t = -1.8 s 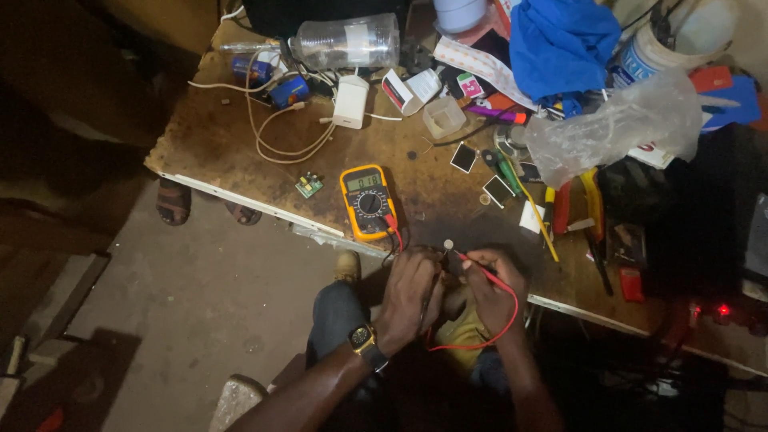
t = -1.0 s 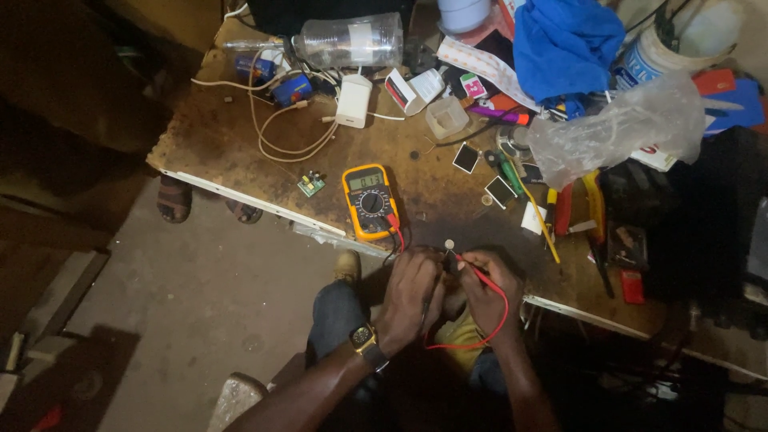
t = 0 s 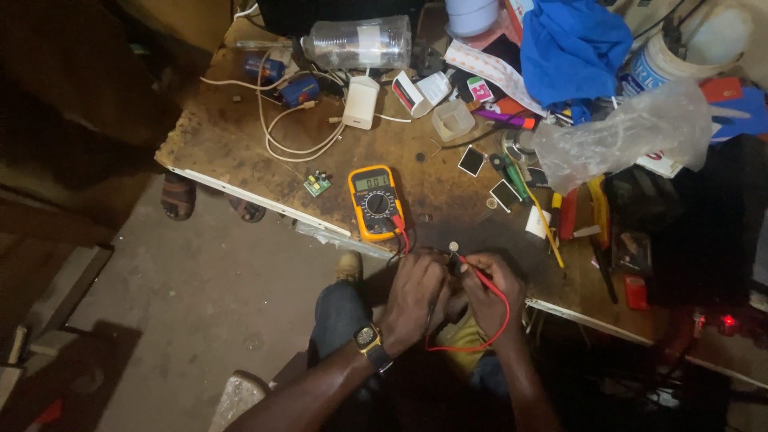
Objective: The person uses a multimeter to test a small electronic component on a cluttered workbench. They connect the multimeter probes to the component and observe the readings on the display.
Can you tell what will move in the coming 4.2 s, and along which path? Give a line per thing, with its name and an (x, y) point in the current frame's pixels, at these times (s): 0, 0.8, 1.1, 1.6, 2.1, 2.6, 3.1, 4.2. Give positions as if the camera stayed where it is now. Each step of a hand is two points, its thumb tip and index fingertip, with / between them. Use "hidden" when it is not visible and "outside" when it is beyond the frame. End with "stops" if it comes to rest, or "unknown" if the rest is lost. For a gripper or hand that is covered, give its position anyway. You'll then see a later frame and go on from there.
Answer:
right hand: (463, 268)/(469, 260) (463, 267)/(469, 260) (463, 267)/(469, 260) (465, 263)/(471, 256) (475, 257)/(482, 250) (468, 263)/(476, 257) (473, 262)/(480, 260) (465, 265)/(473, 270)

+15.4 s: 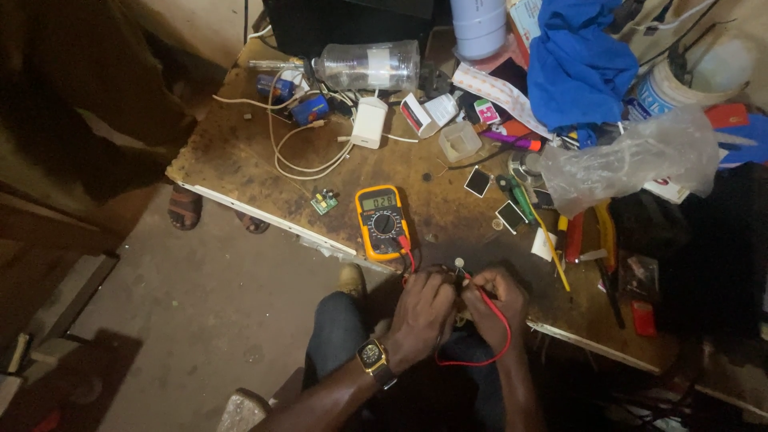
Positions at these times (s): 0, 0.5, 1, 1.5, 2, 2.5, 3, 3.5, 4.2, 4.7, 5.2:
red multimeter probe: (478, 287) (478, 287) (477, 287) (477, 287) (475, 275) (471, 268) (462, 266) (448, 269) (456, 273) stops
black multimeter probe: (454, 289) (454, 290) (453, 289) (453, 289) (451, 288) (448, 289) (437, 307) (428, 293) (435, 297) stops
round metal speaker: (524, 167) (524, 167) (524, 167) (524, 167) (524, 167) (524, 167) (524, 167) (524, 167) (525, 165) (548, 158) (555, 170)
small round silver component: (460, 262) (460, 262) (460, 262) (460, 262) (459, 260) (459, 252) (454, 261) (423, 256) stops
right hand: (470, 288)/(474, 291) (469, 286)/(475, 290) (468, 287)/(476, 290) (468, 285)/(473, 289) (468, 273)/(474, 276) (463, 272)/(471, 266) (452, 302)/(459, 255) (465, 287)/(460, 255) (539, 174)/(525, 146) (545, 164)/(557, 144) (566, 169)/(557, 175)

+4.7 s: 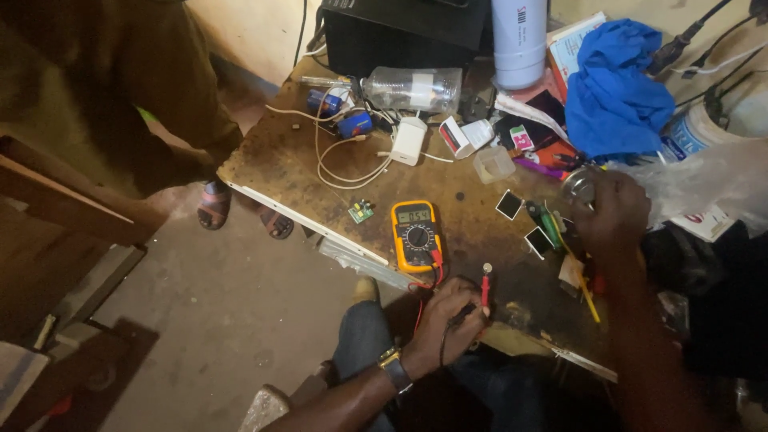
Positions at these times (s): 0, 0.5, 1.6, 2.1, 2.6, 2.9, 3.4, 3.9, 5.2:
red multimeter probe: (486, 292) (484, 292) (482, 294) (479, 289) (477, 289) (477, 289) (494, 302) (544, 325) (519, 322)
round metal speaker: (581, 188) (585, 201) (495, 291) (493, 288) (497, 282) stops
right hand: (575, 194)/(588, 176) (596, 201)/(586, 206) (520, 270)/(518, 268) (507, 288)/(510, 273) (501, 300)/(512, 271) (528, 300)/(528, 284) (491, 333)/(491, 315) (530, 335)/(536, 330) (508, 317)/(515, 321)

